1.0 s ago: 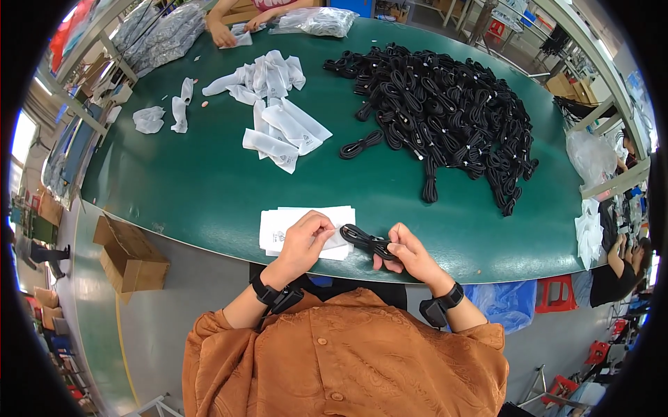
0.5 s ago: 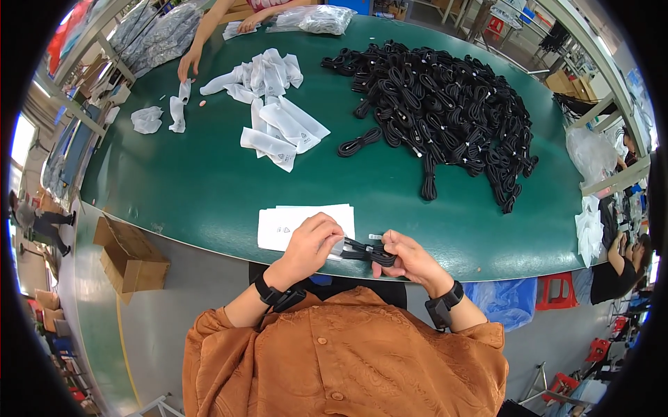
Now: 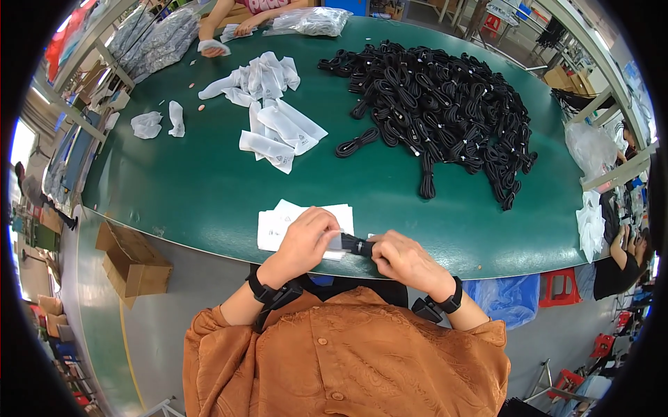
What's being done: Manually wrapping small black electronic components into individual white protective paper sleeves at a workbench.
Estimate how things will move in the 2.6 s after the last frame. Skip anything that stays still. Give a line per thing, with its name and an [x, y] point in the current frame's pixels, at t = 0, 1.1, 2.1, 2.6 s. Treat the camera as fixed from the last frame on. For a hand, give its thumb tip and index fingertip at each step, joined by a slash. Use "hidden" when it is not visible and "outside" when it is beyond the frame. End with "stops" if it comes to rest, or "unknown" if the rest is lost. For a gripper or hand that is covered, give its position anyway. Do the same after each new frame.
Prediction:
white protective sleeve: [307, 224] [281, 133] stops
coiled black cable: [426, 177] [424, 182] [372, 247] [342, 209]
white protective sleeve: hidden [304, 223] [308, 230] [332, 206]
left hand: [335, 231]/[332, 229] [341, 236]/[340, 228] [348, 244]/[349, 242] [331, 191]/[330, 192]
right hand: [379, 258]/[381, 254] [421, 190]/[427, 175] [366, 236]/[362, 237] [373, 211]/[370, 195]

